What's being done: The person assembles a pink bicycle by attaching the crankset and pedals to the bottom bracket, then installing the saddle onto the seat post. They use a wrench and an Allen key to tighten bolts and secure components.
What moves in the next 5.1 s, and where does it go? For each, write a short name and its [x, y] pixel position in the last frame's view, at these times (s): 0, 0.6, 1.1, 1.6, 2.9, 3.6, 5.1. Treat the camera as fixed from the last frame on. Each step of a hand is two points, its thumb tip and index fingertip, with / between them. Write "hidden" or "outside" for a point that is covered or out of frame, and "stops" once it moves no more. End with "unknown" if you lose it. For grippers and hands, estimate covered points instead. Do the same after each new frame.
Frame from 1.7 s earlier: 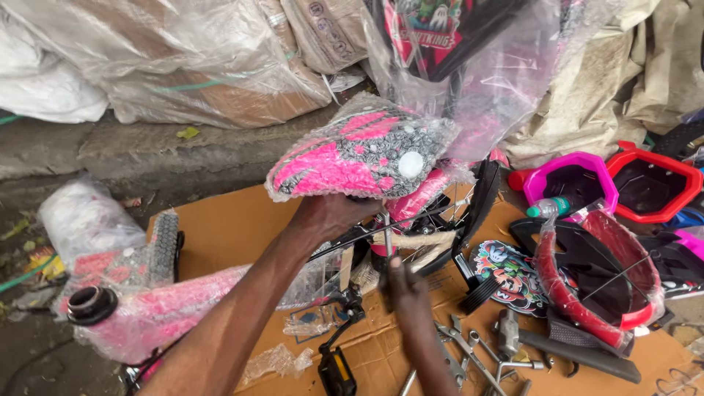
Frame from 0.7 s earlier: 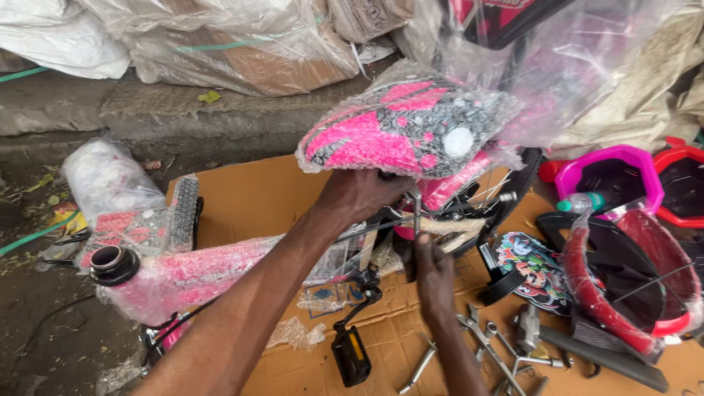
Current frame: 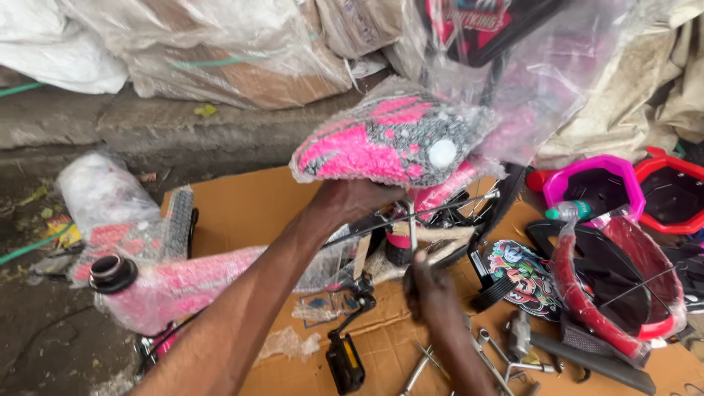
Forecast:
pink children's bicycle in bubble wrap: [343, 251] [338, 236] [339, 239] [341, 229] [338, 234] stops
silver ring wrench: [414, 239] [397, 245] [409, 219] [402, 228] [405, 222] [370, 236] [420, 225]
left hand: [402, 179]/[402, 142] [402, 176]/[407, 145] [408, 186]/[395, 149] [409, 187]/[400, 145] [398, 189]/[394, 151] [406, 184]/[399, 144] [409, 183]/[395, 165]
right hand: [419, 250]/[415, 285] [397, 254]/[381, 282] [420, 231]/[404, 259] [407, 249]/[395, 284] [405, 230]/[388, 258] [369, 246]/[342, 272] [427, 237]/[415, 266]

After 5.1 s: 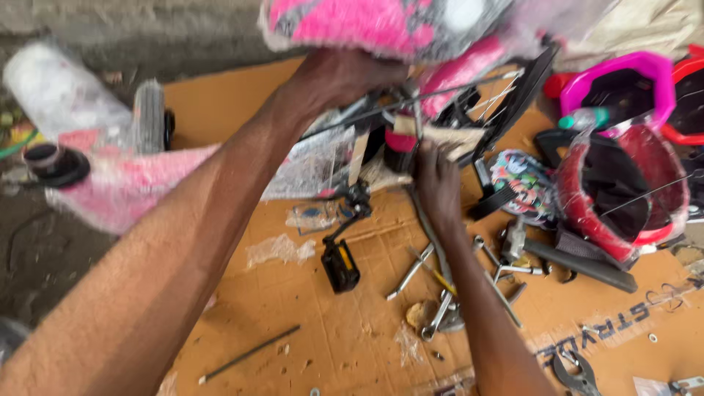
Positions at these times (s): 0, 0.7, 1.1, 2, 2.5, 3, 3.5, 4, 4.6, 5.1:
silver ring wrench: [419, 130] [414, 127] [414, 128] [380, 140] [407, 132] [387, 142] [354, 141] [404, 124] [374, 138] [399, 134]
left hand: [407, 76]/[391, 57] [394, 84]/[396, 45] [410, 81]/[397, 43] [400, 78]/[398, 35] [394, 82]/[387, 45] [392, 61]/[401, 33] [399, 80]/[398, 29] [400, 73]/[390, 42] [394, 69]/[398, 43] [394, 69]/[398, 43]
right hand: [426, 143]/[412, 176] [425, 133]/[412, 170] [426, 142]/[406, 168] [380, 147]/[352, 166] [413, 145]/[401, 177] [396, 159]/[376, 193] [353, 163]/[321, 182] [408, 136]/[389, 157] [375, 153]/[353, 187] [403, 148]/[390, 161]

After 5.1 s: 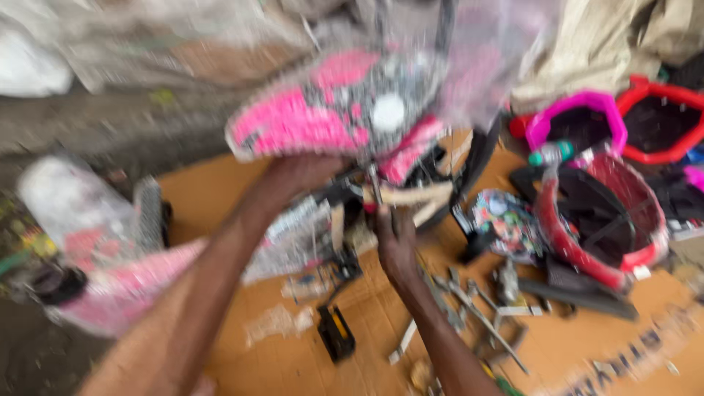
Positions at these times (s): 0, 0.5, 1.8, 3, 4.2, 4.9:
silver ring wrench: [378, 198] [326, 194] [372, 202] [362, 202] [381, 191] [348, 219]
left hand: [360, 149]/[362, 125] [379, 160]/[369, 113] [367, 155]/[361, 123] stops
right hand: [384, 212]/[374, 223] [325, 212]/[301, 240] [372, 215]/[357, 242] [370, 213]/[355, 235] [389, 201]/[377, 226] [359, 212]/[340, 242]

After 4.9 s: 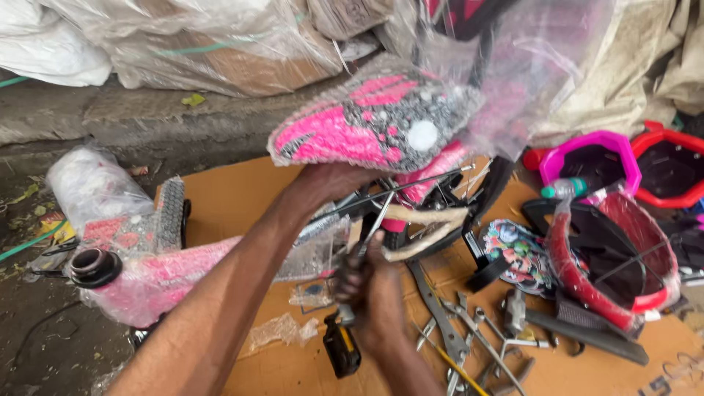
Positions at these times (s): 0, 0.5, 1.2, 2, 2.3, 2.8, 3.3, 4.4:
silver ring wrench: [372, 233] [400, 208] [366, 235] [383, 214] [352, 226] [401, 213] [409, 205] [398, 208]
left hand: [397, 171]/[390, 132] [377, 158]/[378, 145] [398, 174]/[396, 144] [399, 164]/[382, 149] [384, 174]/[398, 155] [400, 171]/[392, 143] [404, 170]/[392, 148] [394, 171]/[388, 151]
right hand: [383, 228]/[363, 256] [407, 219]/[395, 244] [380, 221]/[356, 255] [385, 227]/[360, 251] [366, 229]/[336, 252] [408, 215]/[390, 241] [416, 216]/[398, 238] [411, 215]/[395, 238]

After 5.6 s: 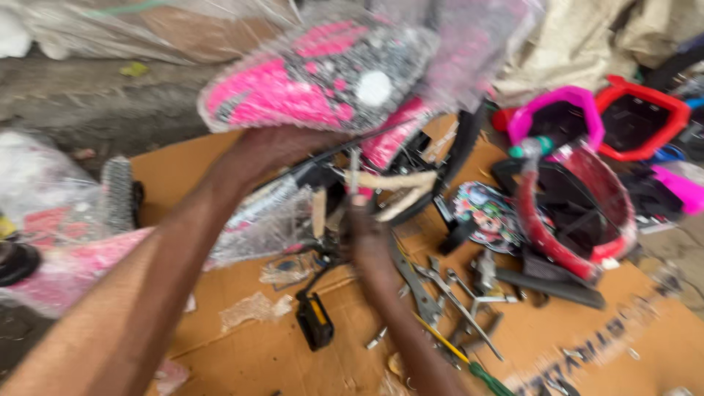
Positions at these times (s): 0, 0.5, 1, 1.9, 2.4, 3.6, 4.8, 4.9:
pink children's bicycle in bubble wrap: [288, 204] [281, 205] [280, 206] [292, 186] [296, 208] [289, 200] [292, 199] [294, 200]
silver ring wrench: [354, 185] [341, 183] [327, 197] [313, 179] [350, 264] [343, 303] stops
left hand: [343, 132]/[341, 102] [343, 126]/[335, 110] [340, 126]/[340, 105] [341, 127]/[335, 96] [334, 144]/[320, 134] [435, 98]/[429, 61] [437, 102]/[439, 65] [447, 126]/[450, 86]
right hand: [357, 193]/[339, 220] [343, 193]/[327, 226] [336, 203]/[311, 240] [318, 186]/[292, 217] [356, 255]/[350, 269] [487, 49]/[476, 61] [508, 39]/[478, 78] [505, 41]/[475, 75]

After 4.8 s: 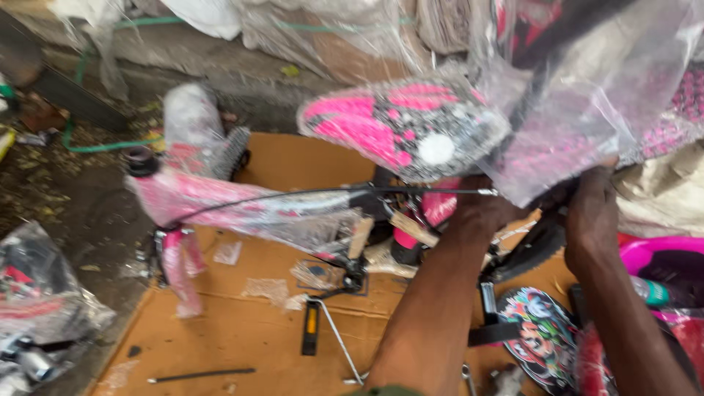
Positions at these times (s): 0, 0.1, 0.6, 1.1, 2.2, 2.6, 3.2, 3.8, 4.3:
pink children's bicycle in bubble wrap: [339, 212] [340, 214] [335, 211] [321, 208] [309, 170] [321, 171] [354, 188] [354, 183] [361, 179]
left hand: [510, 191]/[528, 158] [507, 217]/[527, 181] [136, 231]/[129, 246] [126, 203]/[149, 223] [154, 233]/[164, 217] [163, 225]/[191, 230] [203, 255]/[232, 261] stops
right hand: [613, 162]/[567, 187] [609, 163]/[566, 184] [584, 173]/[560, 191] [614, 153]/[581, 154] [480, 95]/[473, 104] [468, 108]/[454, 109] [445, 154]/[443, 155] [458, 287]/[461, 279] [412, 242]/[408, 225]

